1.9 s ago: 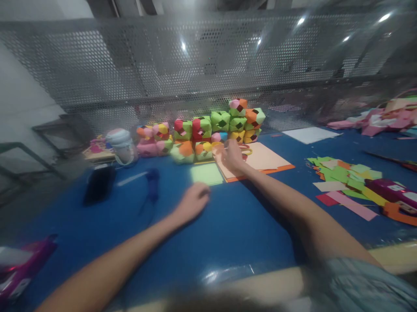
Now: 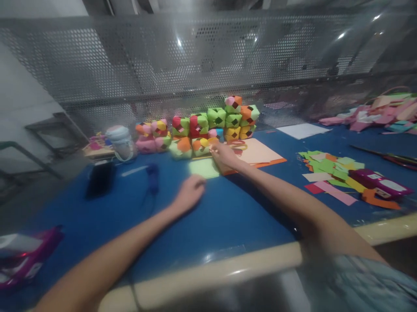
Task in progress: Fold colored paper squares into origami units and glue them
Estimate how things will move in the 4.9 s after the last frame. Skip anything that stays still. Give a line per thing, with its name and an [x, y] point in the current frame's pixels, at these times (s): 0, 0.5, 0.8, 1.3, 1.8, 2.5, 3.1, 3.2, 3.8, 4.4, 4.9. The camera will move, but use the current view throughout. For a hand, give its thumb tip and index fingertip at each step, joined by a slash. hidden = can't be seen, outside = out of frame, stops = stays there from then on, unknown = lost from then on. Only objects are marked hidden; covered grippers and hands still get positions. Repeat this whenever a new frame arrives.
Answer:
light green paper square: [204, 168] [202, 167] [202, 170] [203, 169] [211, 186] [214, 195] stops
left hand: [201, 187]/[206, 186] [193, 182]/[196, 179] [190, 182]/[192, 179] [192, 178]/[193, 172] [197, 181]/[198, 182] [198, 190]/[201, 192] [196, 190]/[201, 192] [196, 190]/[201, 192] [196, 190]/[201, 193] [196, 191]/[201, 192] [205, 187]/[205, 191]
right hand: [213, 153]/[212, 154] [210, 176]/[209, 179] [212, 169]/[210, 172] [214, 164]/[213, 169] [217, 179]/[218, 178] [224, 188]/[220, 192] [226, 198]/[222, 200] [226, 199]/[224, 201] [227, 202]/[225, 206] [229, 205]/[227, 208] [232, 205]/[229, 209]

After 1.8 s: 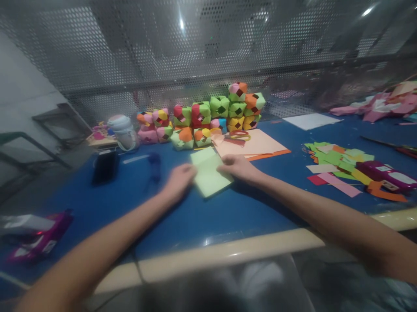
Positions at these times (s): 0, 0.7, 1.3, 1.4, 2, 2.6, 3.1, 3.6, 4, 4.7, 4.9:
light green paper square: [211, 176] [215, 185] [216, 186] [216, 185] [216, 186] [216, 186] [217, 186] [216, 186] [214, 188] [222, 185] [222, 186]
left hand: [198, 171]/[198, 172] [199, 180]/[202, 182] [197, 180]/[202, 182] [197, 180]/[202, 182] [197, 180]/[201, 182] [197, 180]/[202, 182] [205, 176]/[206, 181] [202, 179]/[205, 178] [206, 182]/[206, 189] [213, 184]/[209, 183] [211, 185]/[212, 181]
right hand: [218, 169]/[218, 168] [224, 178]/[221, 182] [226, 188]/[223, 190] [226, 189]/[224, 191] [227, 192]/[225, 195] [229, 194]/[227, 197] [232, 195]/[229, 198] [230, 192]/[222, 193] [219, 186]/[217, 186] [238, 172]/[237, 177] [232, 181]/[231, 182]

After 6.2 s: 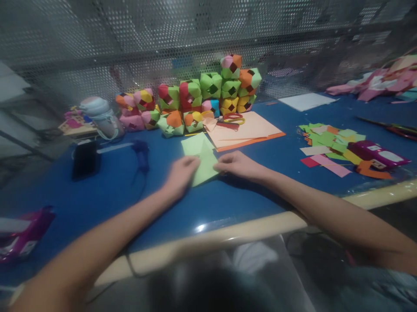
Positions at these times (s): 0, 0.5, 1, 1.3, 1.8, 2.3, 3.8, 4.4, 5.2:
light green paper square: [205, 166] [216, 168] [211, 170] [211, 170] [209, 175] [209, 178] stops
left hand: [201, 161]/[201, 164] [213, 175]/[208, 160] [198, 170]/[199, 158] [200, 173]/[201, 169] [194, 172]/[196, 169] [194, 173]/[196, 174] [190, 175]/[194, 176] [190, 176]/[193, 176] [190, 170]/[195, 171]
right hand: [212, 167]/[222, 173] [212, 161]/[231, 164] [218, 169]/[235, 167] [219, 168]/[217, 165] [219, 169]/[219, 170] [216, 172]/[213, 175] [221, 180]/[222, 181] [222, 185]/[223, 185] [214, 185]/[206, 176]

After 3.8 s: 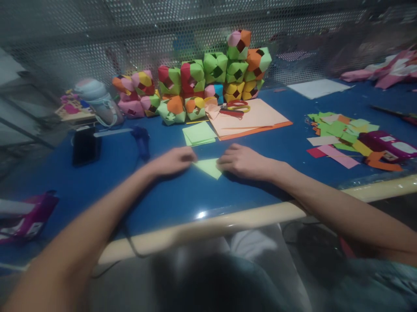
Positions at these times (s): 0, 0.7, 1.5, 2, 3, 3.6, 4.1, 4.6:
light green paper square: [210, 167] [210, 167] [207, 168] [216, 168] [218, 164] [215, 151] [214, 154] [215, 161]
left hand: [191, 163]/[195, 165] [191, 164]/[194, 165] [191, 159]/[195, 160] [207, 171]/[205, 174] [211, 174]/[204, 161] [202, 154]/[200, 161] [201, 153]/[200, 147] [202, 162]/[202, 152]
right hand: [222, 169]/[223, 170] [223, 174]/[224, 174] [215, 174]/[207, 165] [218, 173]/[222, 164] [236, 150]/[239, 156] [223, 149]/[233, 160] [229, 156]/[231, 159] [222, 161]/[217, 156]

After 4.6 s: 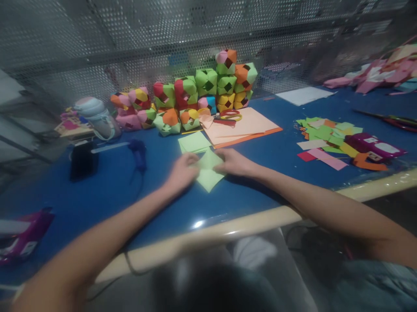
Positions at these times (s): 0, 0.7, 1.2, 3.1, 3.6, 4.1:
light green paper square: [209, 170] [208, 177] [206, 181] [209, 186] [190, 195] [190, 195]
black smartphone: [83, 160] [83, 160] [83, 160] hidden [78, 168] [64, 167]
right hand: [218, 169]/[212, 164] [217, 172]/[206, 168] [215, 172]/[209, 175] [222, 183]/[208, 171] [151, 193]/[145, 188] [74, 177]/[82, 175]

